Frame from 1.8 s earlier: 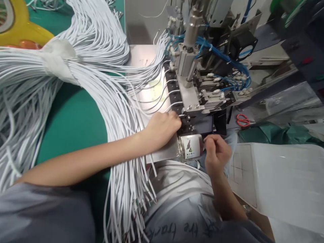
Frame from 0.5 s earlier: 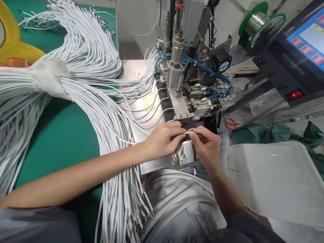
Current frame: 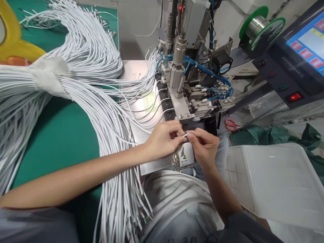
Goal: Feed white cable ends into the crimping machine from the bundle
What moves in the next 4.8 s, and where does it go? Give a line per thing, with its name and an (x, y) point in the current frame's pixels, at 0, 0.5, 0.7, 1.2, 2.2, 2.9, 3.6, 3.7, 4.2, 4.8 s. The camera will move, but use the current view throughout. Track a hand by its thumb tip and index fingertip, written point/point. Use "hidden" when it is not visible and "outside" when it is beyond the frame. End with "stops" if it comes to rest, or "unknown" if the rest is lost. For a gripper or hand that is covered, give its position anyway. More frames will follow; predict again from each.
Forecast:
white cable: (185, 135) (185, 134) (185, 132) (186, 130) (185, 132) (185, 133) (184, 133) (184, 133) (184, 133) (174, 123)
left hand: (187, 135)/(181, 141) (181, 133)/(178, 140) (183, 133)/(180, 138) (184, 132)/(186, 136) (181, 134)/(178, 138) (176, 138)/(181, 135) (177, 137)/(181, 134) (177, 137)/(181, 134) (174, 137)/(178, 136) (164, 131)/(166, 131)
right hand: (188, 134)/(184, 136) (188, 135)/(188, 144) (189, 132)/(187, 140) (191, 129)/(193, 123) (189, 131)/(189, 135) (187, 132)/(187, 134) (191, 132)/(185, 131) (191, 131)/(186, 132) (186, 128)/(189, 136) (171, 168)/(168, 173)

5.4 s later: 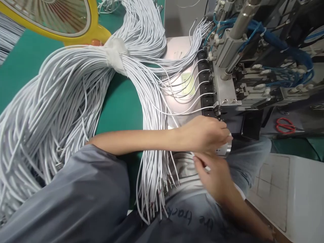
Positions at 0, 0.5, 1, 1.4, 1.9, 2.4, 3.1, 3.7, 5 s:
white cable: (193, 154) (233, 117) (234, 116) (232, 116) (230, 117) (230, 115) (229, 112) (225, 117) (223, 117)
left hand: (228, 135)/(216, 136) (228, 118)/(228, 122) (222, 116)/(227, 121) (227, 119)/(227, 122) (218, 118)/(222, 122) (223, 119)/(223, 124) (223, 116)/(224, 120) (215, 120)/(215, 122) (209, 122)/(214, 121)
right hand: (198, 156)/(192, 161) (232, 117)/(230, 118) (234, 117)/(229, 118) (232, 116)/(224, 118) (231, 118)/(229, 127) (233, 116)/(231, 111) (236, 111)/(232, 114) (228, 116)/(227, 121) (224, 116)/(223, 118)

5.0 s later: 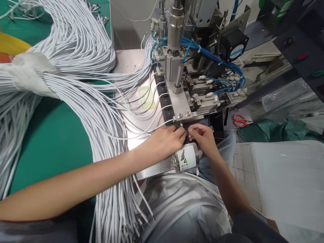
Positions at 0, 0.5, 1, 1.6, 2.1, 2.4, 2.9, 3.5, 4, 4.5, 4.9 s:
white cable: (186, 132) (183, 135) (170, 124) (166, 122) stops
white cable: hidden hidden hidden (193, 155) (191, 141) (191, 141) (189, 137) (187, 133) stops
left hand: (176, 138)/(181, 135) (172, 139)/(174, 139) (163, 133)/(165, 129) (197, 160)/(192, 155) (189, 143)/(192, 145) (187, 141)/(193, 144) (183, 139)/(188, 141) (181, 139)/(181, 139) (172, 137)/(185, 131) stops
right hand: (188, 129)/(188, 131) (187, 129)/(191, 136) (187, 163)/(183, 166) (187, 161)/(185, 164) (196, 138)/(193, 140) (195, 140)/(191, 143) (193, 137)/(190, 143) (195, 132)/(188, 132) (189, 130)/(189, 134) stops

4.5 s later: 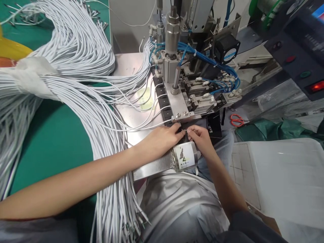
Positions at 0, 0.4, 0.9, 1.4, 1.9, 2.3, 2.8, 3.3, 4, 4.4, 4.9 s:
white cable: (186, 131) (186, 131) (185, 132) (180, 133) (178, 132) (173, 124) (174, 124) (167, 122) stops
white cable: hidden hidden hidden hidden hidden hidden (140, 196) (187, 139) (184, 132) (183, 133) (185, 136)
left hand: (173, 137)/(182, 132) (172, 137)/(182, 132) (173, 137)/(182, 132) (164, 140)/(165, 144) (164, 137)/(165, 139) (162, 129)/(165, 130) (163, 129)/(165, 133) (185, 144)/(180, 144) (183, 134)/(185, 137) (181, 133)/(181, 138) (179, 133)/(180, 134)
right hand: (187, 129)/(187, 133) (186, 129)/(187, 132) (186, 128)/(187, 132) (190, 127)/(191, 133) (201, 134)/(199, 143) (139, 195)/(136, 200) (142, 195)/(142, 202) (186, 142)/(186, 140) (186, 132)/(181, 131) (185, 134)/(181, 134) (187, 136)/(187, 146)

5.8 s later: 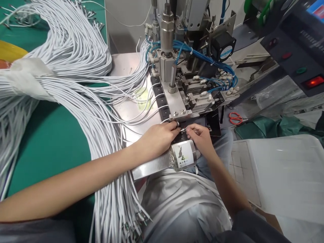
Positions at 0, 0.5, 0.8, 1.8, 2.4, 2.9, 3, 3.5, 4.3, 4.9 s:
white cable: (183, 130) (184, 130) (184, 130) (182, 132) (181, 133) (172, 125) (173, 122) (165, 121) stops
bunch of white cables: (130, 82) (130, 82) (130, 82) (130, 82) (130, 82) (130, 82) (130, 82) (125, 77) (105, 52) (101, 65)
left hand: (170, 136)/(179, 132) (173, 136)/(179, 131) (173, 135)/(178, 131) (171, 137)/(172, 136) (166, 138)/(165, 142) (157, 132)/(161, 129) (154, 129)/(158, 129) (134, 85)/(128, 69) (123, 55)/(120, 47) (112, 79)/(111, 59)
right hand: (186, 128)/(186, 132) (185, 129)/(187, 133) (184, 128)/(186, 131) (183, 126)/(187, 134) (190, 124)/(194, 133) (175, 148)/(172, 153) (175, 147)/(173, 152) (170, 145)/(170, 152) stops

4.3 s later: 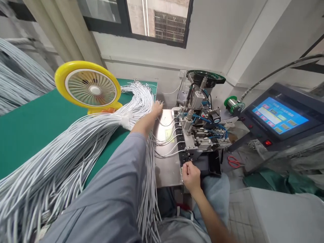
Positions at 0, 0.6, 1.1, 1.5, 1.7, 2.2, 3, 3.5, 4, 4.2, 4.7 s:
white cable: hidden hidden hidden hidden (160, 162) (186, 170) (197, 156) stops
bunch of white cables: (157, 109) (153, 115) (154, 117) (157, 116) stops
left hand: (166, 112)/(165, 108) (157, 122)/(159, 113) (155, 121)/(154, 114) (145, 172)/(138, 179) (149, 176)/(145, 184) (188, 165)/(189, 162) (195, 157)/(198, 159) (195, 159)/(197, 162) (195, 160)/(196, 162) (193, 159)/(197, 161) (189, 158)/(194, 160)
right hand: (185, 165)/(184, 171) (186, 166)/(184, 171) (188, 166)/(186, 170) (168, 170)/(165, 167) (159, 164)/(157, 157) (176, 175)/(173, 175) (198, 155)/(196, 157) (198, 156)/(196, 159) (198, 157)/(195, 160) (199, 157)/(197, 163) (198, 158)/(198, 166)

